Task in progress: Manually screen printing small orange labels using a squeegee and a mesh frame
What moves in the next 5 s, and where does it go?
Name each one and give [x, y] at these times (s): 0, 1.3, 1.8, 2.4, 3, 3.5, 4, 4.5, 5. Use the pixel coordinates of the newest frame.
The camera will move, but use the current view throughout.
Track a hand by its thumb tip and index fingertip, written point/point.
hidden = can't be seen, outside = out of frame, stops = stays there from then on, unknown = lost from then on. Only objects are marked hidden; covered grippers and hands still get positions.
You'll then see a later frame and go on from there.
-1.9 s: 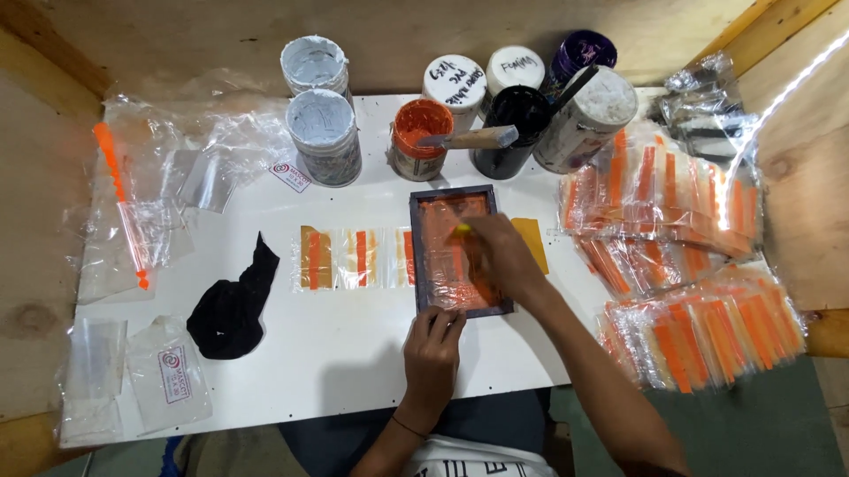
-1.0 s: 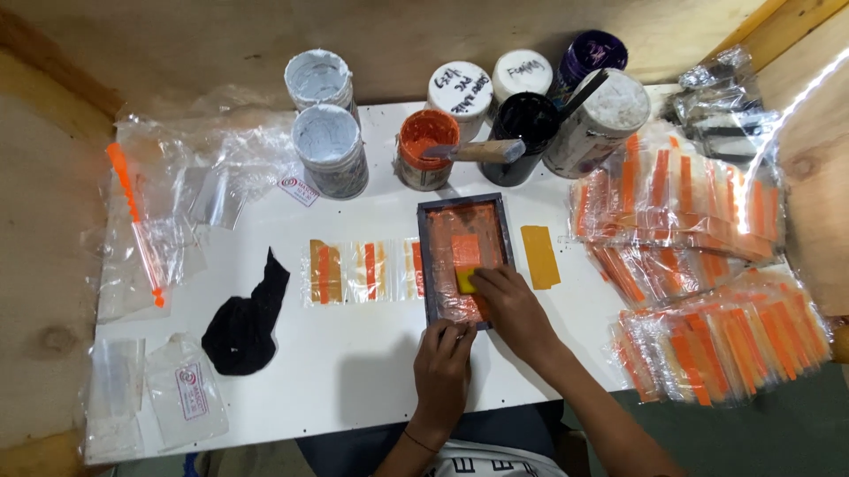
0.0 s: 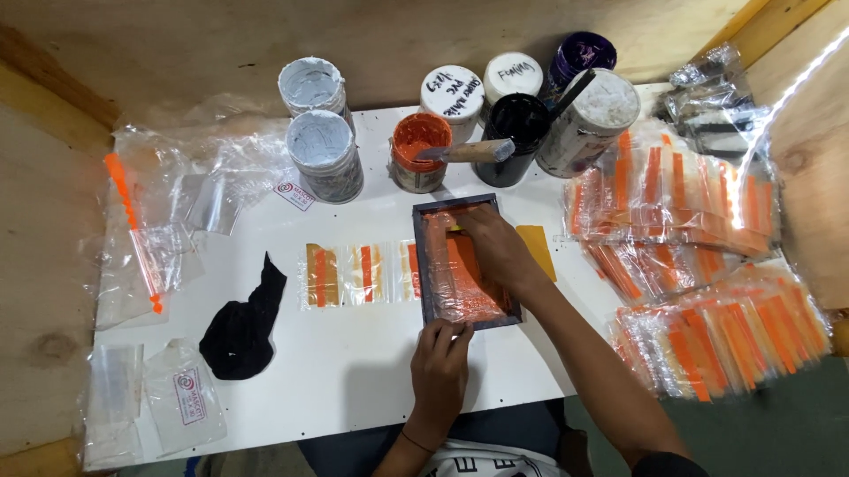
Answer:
small yellow squeegee: [455, 228] [460, 231] [460, 265] [466, 288] [453, 242] [464, 299] [463, 238] [458, 246] [464, 283]
right hand: [480, 243]/[454, 215] [469, 244]/[457, 224] [468, 286]/[458, 264] [479, 295]/[466, 283] [465, 252]/[451, 241] [479, 314]/[464, 295] [470, 247]/[459, 235] [467, 259]/[457, 240] [475, 311]/[463, 281]

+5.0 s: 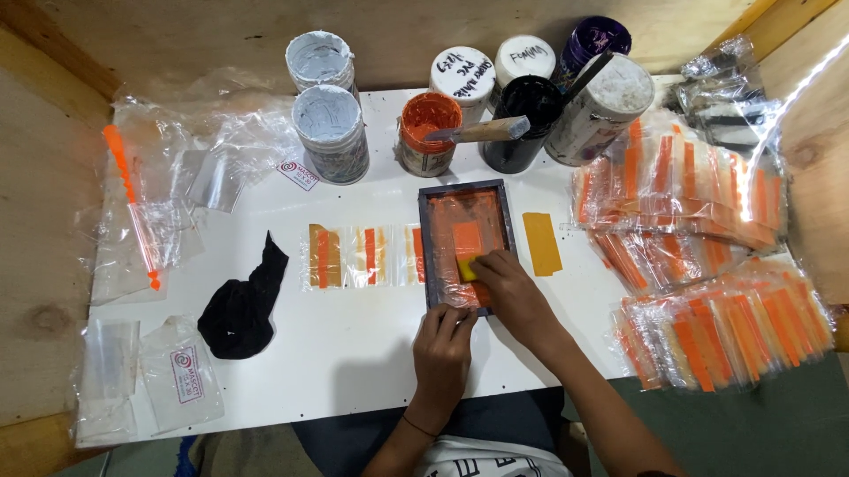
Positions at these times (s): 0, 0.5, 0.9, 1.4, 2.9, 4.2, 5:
small yellow squeegee: [468, 268] [474, 253] [458, 211] [465, 241] [465, 257] [462, 249] [468, 211]
right hand: [478, 297]/[468, 265] [483, 263]/[474, 254] [476, 221]/[459, 202] [475, 262]/[462, 241] [465, 277]/[462, 258] [470, 261]/[462, 249] [482, 228]/[462, 212]

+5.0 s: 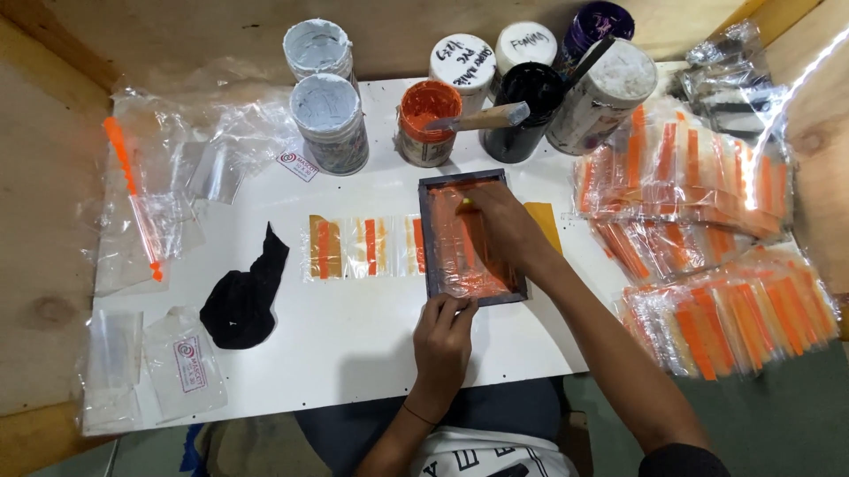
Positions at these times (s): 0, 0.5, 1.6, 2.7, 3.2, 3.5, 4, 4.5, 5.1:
small yellow squeegee: [467, 201] [466, 236] [461, 195] [464, 202] [465, 232] [469, 261] [473, 283] [461, 205] [471, 266]
right hand: [482, 218]/[461, 203] [470, 260]/[464, 234] [470, 208]/[457, 191] [481, 213]/[461, 203] [475, 252]/[464, 232] [478, 288]/[466, 260] [483, 291]/[465, 279] [465, 216]/[459, 199] [476, 279]/[467, 265]

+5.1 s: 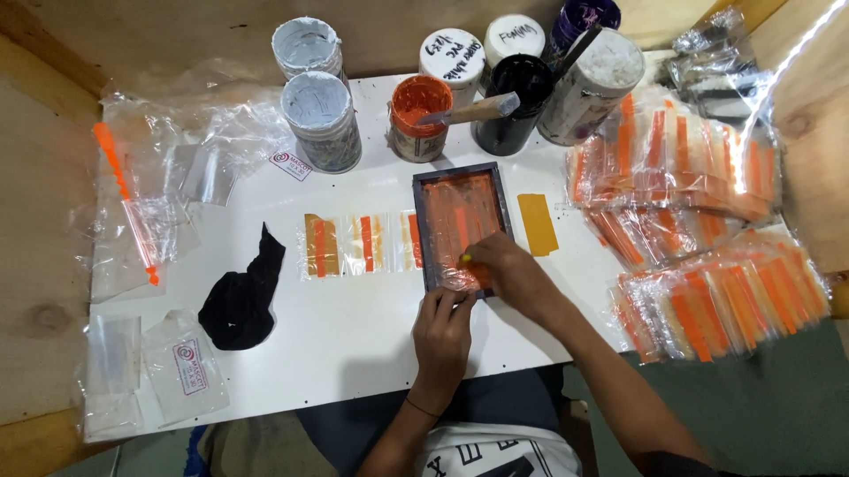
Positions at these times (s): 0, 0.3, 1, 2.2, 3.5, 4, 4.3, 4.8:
small yellow squeegee: [467, 258] [463, 203] [462, 232] [467, 187] [447, 188] [452, 245] [466, 264] [456, 197]
right hand: [473, 272]/[463, 258] [468, 213]/[458, 190] [468, 257]/[463, 229] [476, 191]/[466, 179] [455, 194]/[442, 186] [460, 264]/[452, 247] [479, 272]/[463, 263] [466, 205]/[453, 192]

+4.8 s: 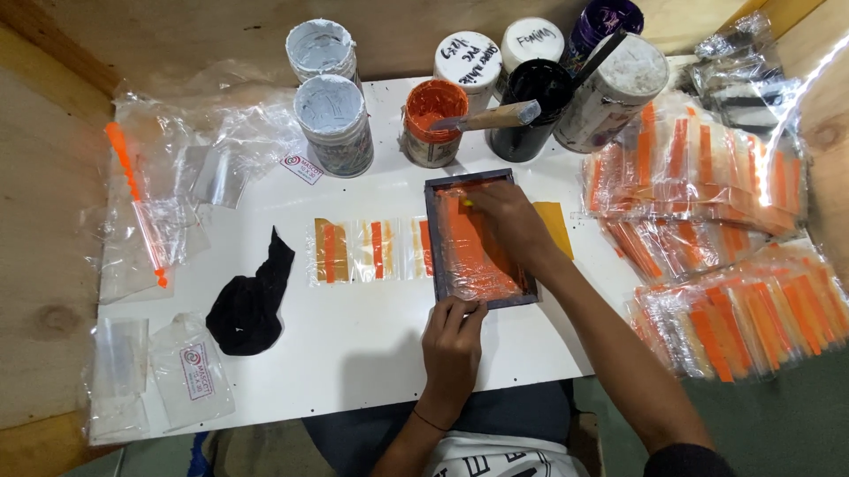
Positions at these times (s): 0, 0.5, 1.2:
small yellow squeegee: [468, 203] [483, 273] [466, 199]
right hand: [478, 212]/[465, 198] [498, 294]/[482, 273] [485, 203]/[465, 192]

